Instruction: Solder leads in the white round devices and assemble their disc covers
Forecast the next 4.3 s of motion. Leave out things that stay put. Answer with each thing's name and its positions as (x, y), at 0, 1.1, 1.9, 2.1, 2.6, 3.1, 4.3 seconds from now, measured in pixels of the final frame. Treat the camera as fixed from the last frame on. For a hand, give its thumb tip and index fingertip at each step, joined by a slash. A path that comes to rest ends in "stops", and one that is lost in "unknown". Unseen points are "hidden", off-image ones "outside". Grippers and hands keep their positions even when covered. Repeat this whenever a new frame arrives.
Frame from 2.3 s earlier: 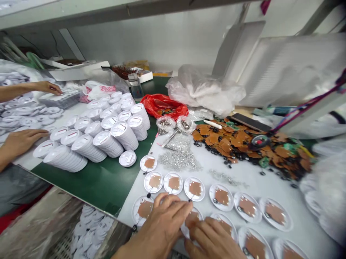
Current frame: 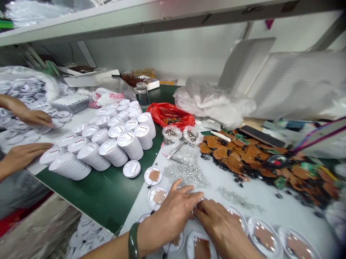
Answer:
left hand: (191, 209)/(205, 199) (194, 209)/(203, 203) (168, 202)/(184, 187) (169, 202)/(186, 187) (168, 199)/(185, 187) (170, 201)/(186, 187) (172, 200)/(185, 188)
right hand: (203, 214)/(196, 217) (204, 214)/(198, 220) (178, 221)/(176, 224) (177, 206)/(175, 211) (176, 205)/(173, 210) (178, 200)/(176, 209) (177, 202)/(173, 210)

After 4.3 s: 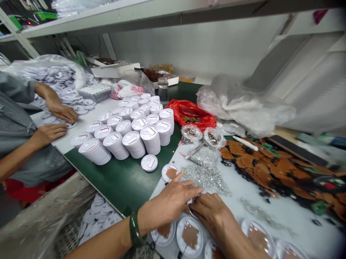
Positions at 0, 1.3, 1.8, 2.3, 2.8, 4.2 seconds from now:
left hand: (189, 202)/(205, 192) (178, 237)/(198, 234) (177, 234)/(196, 230) (182, 234)/(196, 225) (181, 237)/(197, 223) (157, 246)/(158, 208)
right hand: (195, 204)/(190, 211) (185, 252)/(177, 257) (188, 243)/(182, 245) (187, 246)/(180, 246) (193, 248)/(182, 242) (163, 231)/(154, 239)

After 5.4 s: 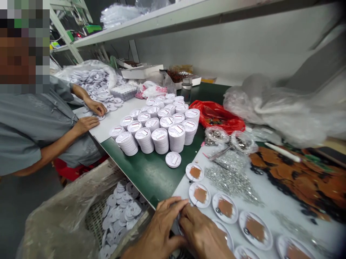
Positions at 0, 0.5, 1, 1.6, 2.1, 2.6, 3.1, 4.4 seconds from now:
left hand: (177, 235)/(187, 202) (182, 238)/(187, 202) (181, 199)/(196, 186) (181, 201)/(197, 185) (180, 201)/(196, 184) (180, 202)/(197, 187) (182, 178)/(195, 161) (190, 184)/(194, 162)
right hand: (187, 224)/(179, 227) (183, 227)/(179, 226) (201, 203)/(195, 210) (204, 206)/(194, 208) (201, 202)/(194, 205) (201, 206)/(192, 200) (193, 180)/(189, 184) (196, 175)/(186, 176)

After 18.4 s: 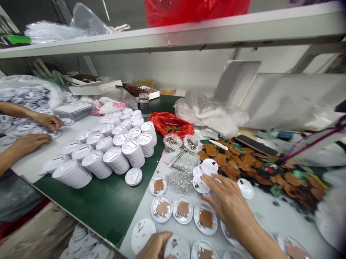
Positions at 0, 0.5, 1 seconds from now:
white disc cover: (201, 183) (186, 199) (170, 211)
right hand: (204, 195)/(199, 181) (188, 210)/(187, 190) (171, 224)/(168, 211)

